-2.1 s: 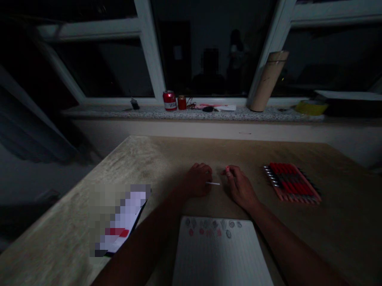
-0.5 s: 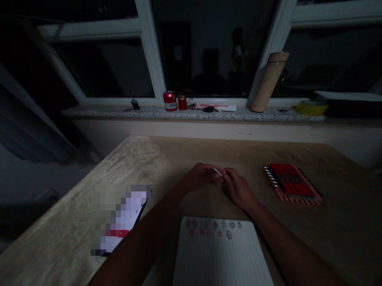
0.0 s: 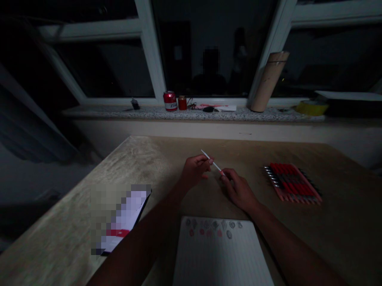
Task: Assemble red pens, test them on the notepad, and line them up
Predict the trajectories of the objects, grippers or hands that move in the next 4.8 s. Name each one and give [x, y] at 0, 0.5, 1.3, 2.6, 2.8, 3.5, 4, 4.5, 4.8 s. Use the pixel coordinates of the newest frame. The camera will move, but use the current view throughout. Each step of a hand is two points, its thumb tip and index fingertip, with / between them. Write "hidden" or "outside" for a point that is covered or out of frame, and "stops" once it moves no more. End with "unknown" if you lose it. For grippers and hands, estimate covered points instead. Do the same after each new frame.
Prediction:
white ink refill: [211, 160] [215, 165] [219, 168] stops
left hand: [213, 162]/[213, 161] [218, 166]/[218, 166] [218, 168]/[218, 167] [215, 176]/[212, 176] [214, 178]/[212, 178] [212, 160]/[212, 159] [214, 160]/[213, 157] [219, 166]/[217, 166] [216, 173]/[216, 171]

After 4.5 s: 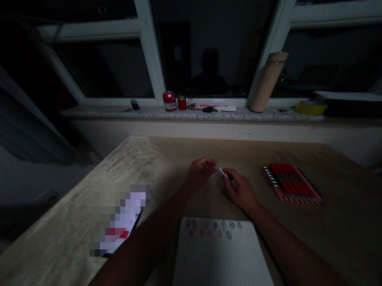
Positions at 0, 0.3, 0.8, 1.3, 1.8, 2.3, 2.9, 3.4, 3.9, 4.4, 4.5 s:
pink-red pen tip section: hidden hidden [204, 173] [203, 158] [207, 158] [216, 168] stops
left hand: [219, 166]/[217, 166] [216, 173]/[216, 172] [207, 174]/[201, 175] [205, 156]/[203, 157] [207, 155]/[206, 159] [216, 164]/[214, 166] [217, 165]/[215, 168] [218, 167]/[216, 169] [218, 167]/[217, 161] [221, 170]/[217, 167] [221, 170]/[218, 165]

